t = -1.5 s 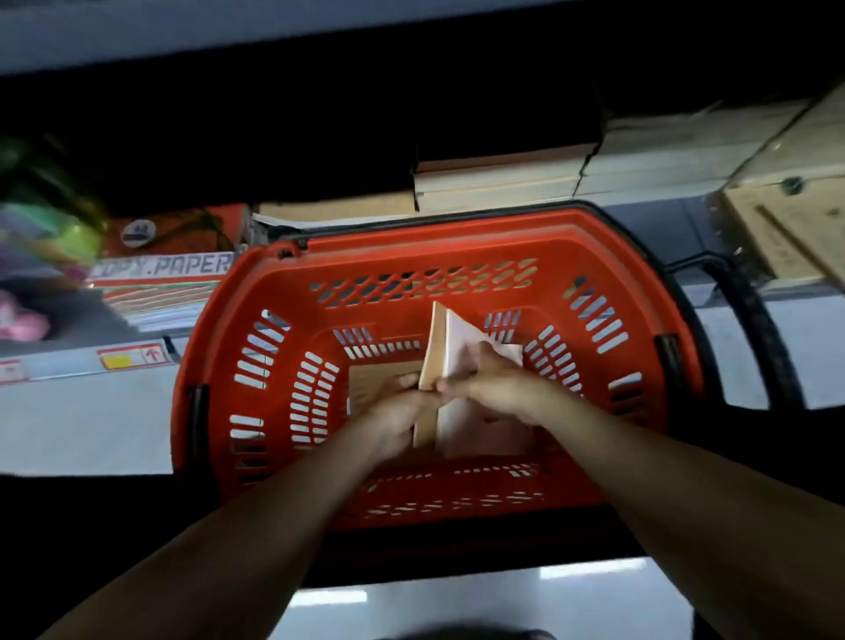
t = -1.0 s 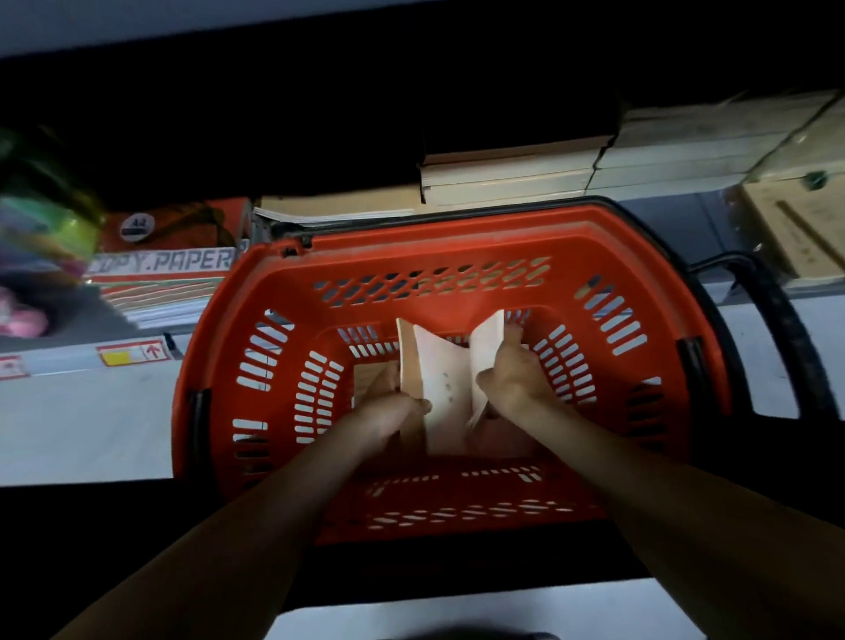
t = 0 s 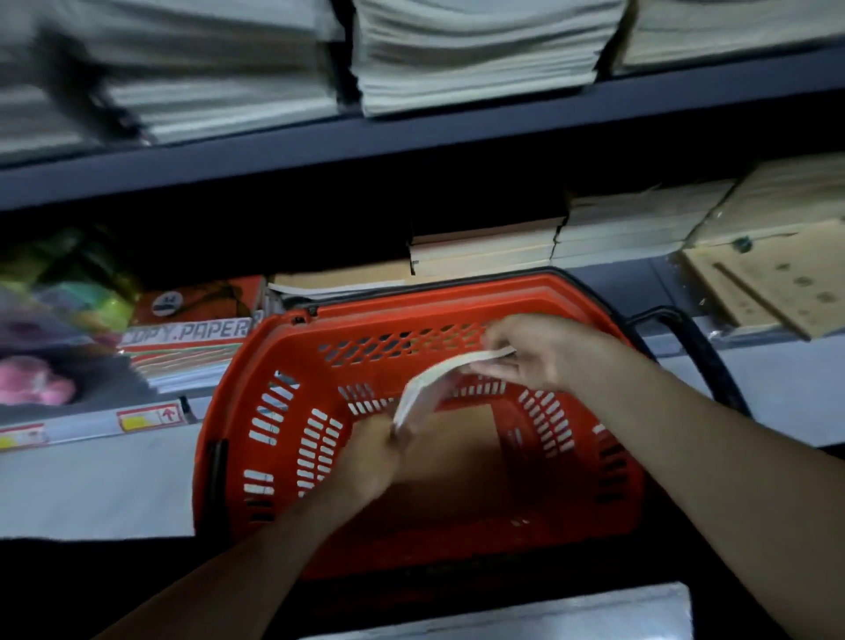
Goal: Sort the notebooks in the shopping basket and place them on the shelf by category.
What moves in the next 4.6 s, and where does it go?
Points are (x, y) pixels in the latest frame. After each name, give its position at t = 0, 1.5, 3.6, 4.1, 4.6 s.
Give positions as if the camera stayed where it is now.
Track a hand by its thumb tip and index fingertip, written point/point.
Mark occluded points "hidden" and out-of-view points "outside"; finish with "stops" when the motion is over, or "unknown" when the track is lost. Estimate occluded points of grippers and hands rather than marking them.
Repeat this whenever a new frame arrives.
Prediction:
white notebooks: (442, 379) (480, 15) hidden hidden outside
brown kraft notebooks: (442, 462) hidden hidden (457, 448) (426, 396)
left hand: (416, 424)/(411, 422) (369, 7)/outside unknown
right hand: (482, 354)/(469, 350) outside unknown

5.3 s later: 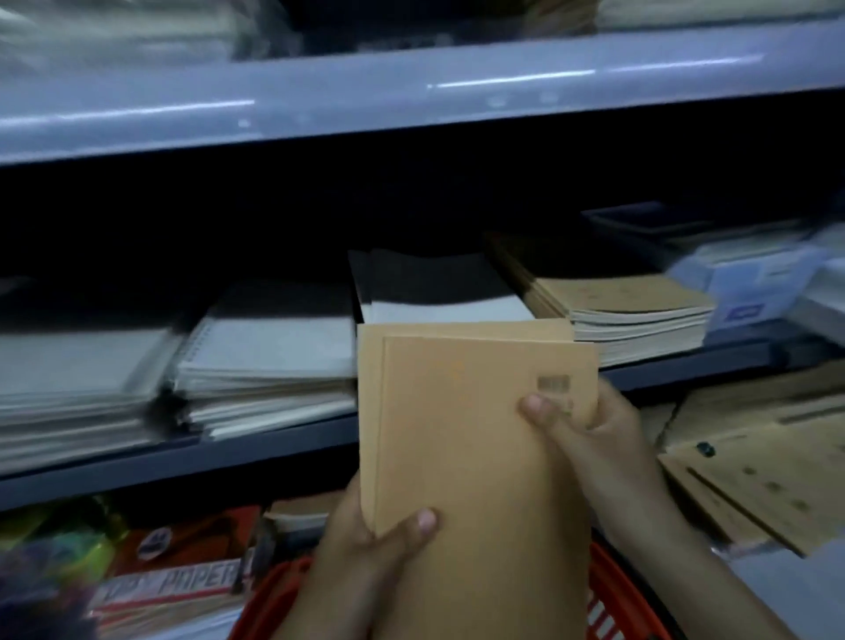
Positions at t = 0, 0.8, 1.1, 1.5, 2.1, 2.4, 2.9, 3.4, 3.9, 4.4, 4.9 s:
brown kraft notebooks: (478, 482) (610, 301) (630, 295) (609, 281) (612, 274) (613, 273) (611, 275) (623, 275) (614, 278) stops
left hand: (434, 540)/(417, 468) (580, 315)/(560, 272) (633, 343)/(583, 291) (597, 315)/(572, 284) (636, 328)/(589, 270) (636, 390)/(568, 329) (625, 380)/(593, 309) (606, 306)/(569, 273) (582, 319)/(552, 290) (578, 338)/(555, 296) (579, 350)/(553, 307)
right hand: (527, 400)/(538, 379) (688, 326)/(687, 313) (741, 328)/(762, 300) (700, 304)/(716, 284) (696, 297)/(706, 286) (694, 322)/(693, 303) (694, 337)/(697, 302) (731, 298)/(718, 282) (715, 301)/(706, 295) (699, 320)/(704, 293) (688, 330)/(705, 292)

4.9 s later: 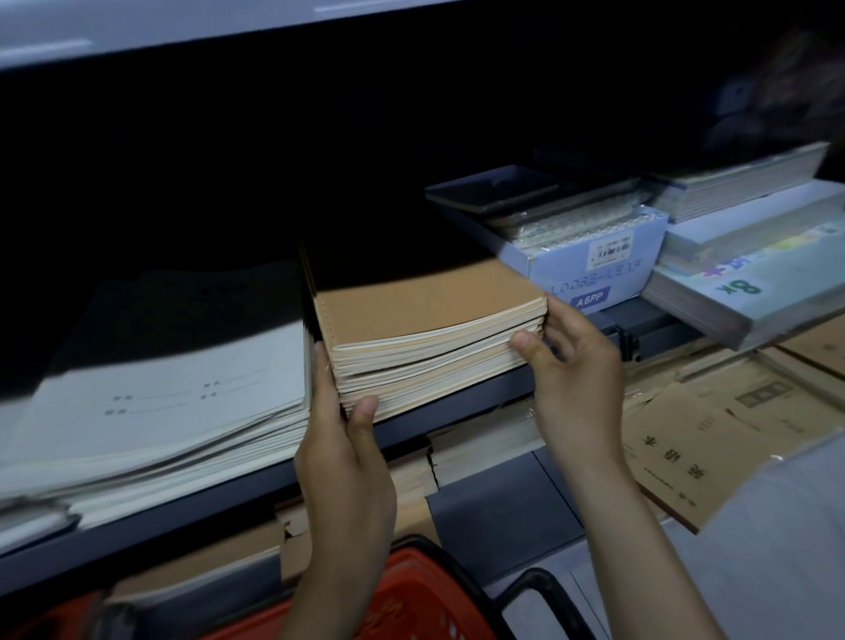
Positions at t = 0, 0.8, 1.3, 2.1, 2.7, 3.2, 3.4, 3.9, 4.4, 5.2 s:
white notebooks: (172, 369) (172, 369) (172, 369) (173, 361) (191, 353) (182, 348) (182, 347) (187, 347) (180, 347) (175, 350)
brown kraft notebooks: (416, 288) (411, 279) (418, 273) (459, 264) stops
left hand: (364, 393)/(328, 339) (341, 440)/(332, 380) (356, 435)/(312, 349) (46, 507)/outside (54, 471)/(12, 411) (27, 452)/(14, 396) (60, 454)/outside (105, 476)/(63, 414) (123, 520)/(5, 451) (59, 479)/(21, 410)
right hand: (512, 339)/(524, 289) (505, 363)/(515, 329) (505, 360)/(524, 323) (233, 429)/(279, 352) (259, 398)/(303, 345) (253, 394)/(289, 344) (264, 399)/(293, 346) (268, 433)/(280, 367) (276, 428)/(282, 380) (280, 397)/(294, 355)

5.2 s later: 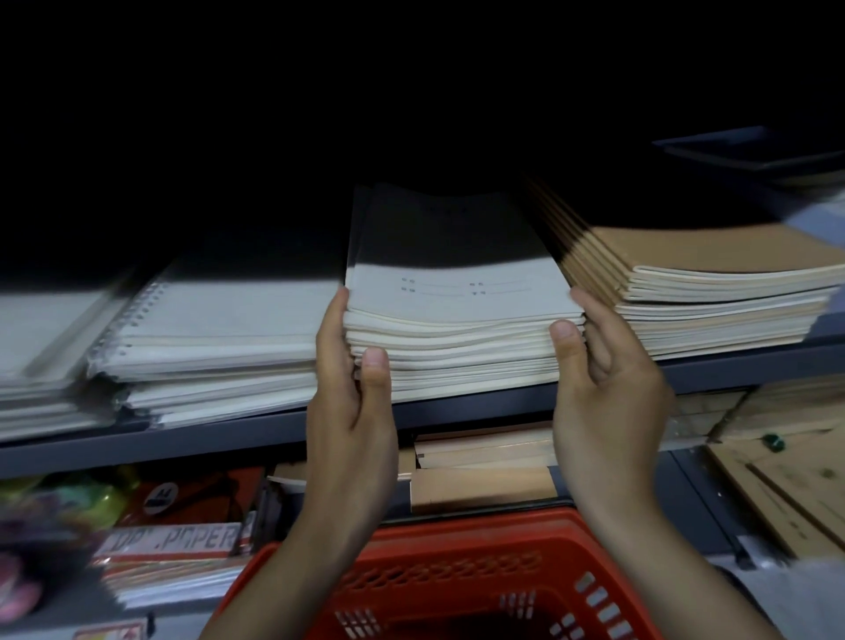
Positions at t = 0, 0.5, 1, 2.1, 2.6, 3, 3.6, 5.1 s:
white notebooks: (452, 261) (466, 263) (477, 259) (542, 257) stops
left hand: (381, 354)/(355, 286) (384, 359)/(349, 291) (394, 377)/(349, 293) (150, 405)/(137, 374) (55, 361)/(120, 358) (54, 338)/(111, 342) (90, 326)/(97, 334) (75, 329)/(88, 383)
right hand: (565, 324)/(574, 286) (556, 339)/(594, 290) (556, 353)/(591, 302) (251, 379)/(326, 317) (239, 350)/(321, 302) (217, 350)/(332, 296) (223, 320)/(254, 265) (286, 315)/(325, 274)

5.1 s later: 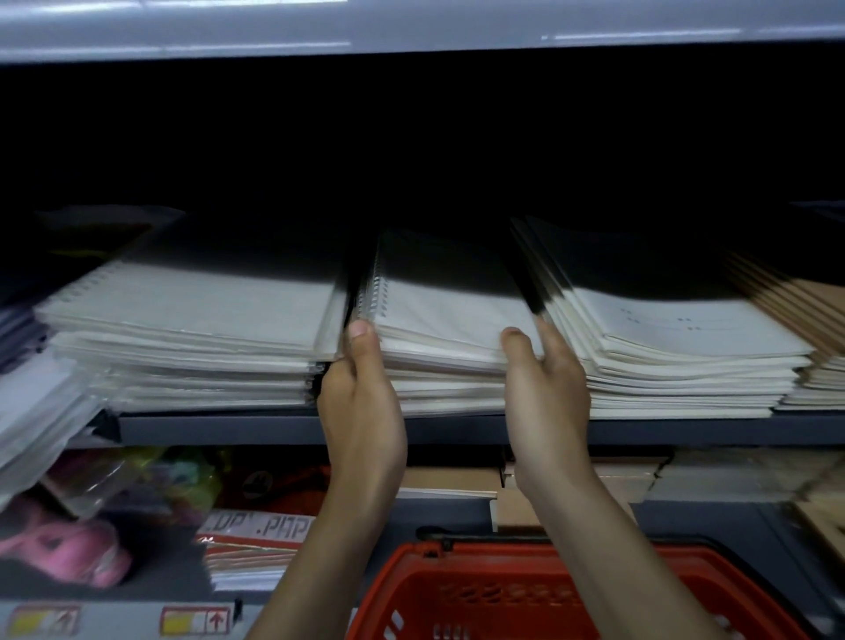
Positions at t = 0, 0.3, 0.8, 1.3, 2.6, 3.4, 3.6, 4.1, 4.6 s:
left hand: (363, 317)/(380, 368) (355, 326)/(367, 304) (377, 339)/(375, 292) (399, 361)/(369, 294) (324, 381)/(326, 339) (29, 326)/(64, 265) (16, 317)/(55, 258) (61, 332)/(51, 272) (98, 342)/(42, 256)
right hand: (514, 326)/(535, 293) (522, 328)/(546, 296) (514, 361)/(507, 322) (483, 374)/(492, 319) (444, 437)/(484, 359) (247, 320)/(325, 276) (254, 325)/(314, 280) (234, 354)/(296, 291) (314, 371)/(248, 281)

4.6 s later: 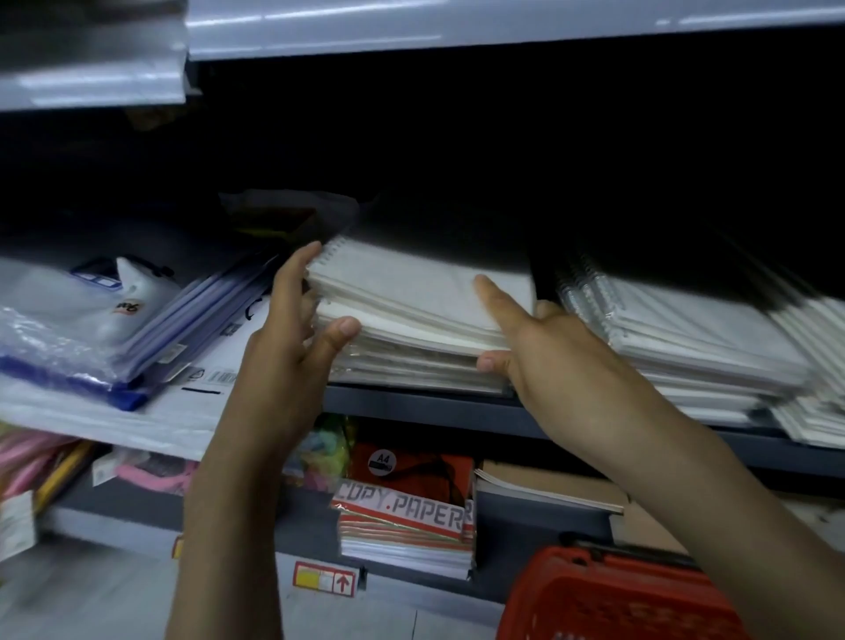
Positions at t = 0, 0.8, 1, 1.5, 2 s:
left hand: (352, 315)/(323, 234) (335, 319)/(349, 333) (359, 363)/(352, 308) (351, 373)/(341, 300) (321, 286)/(328, 247)
right hand: (536, 362)/(481, 267) (462, 349)/(491, 256) (468, 359)/(488, 254) (481, 365)/(488, 252) (509, 291)/(528, 259)

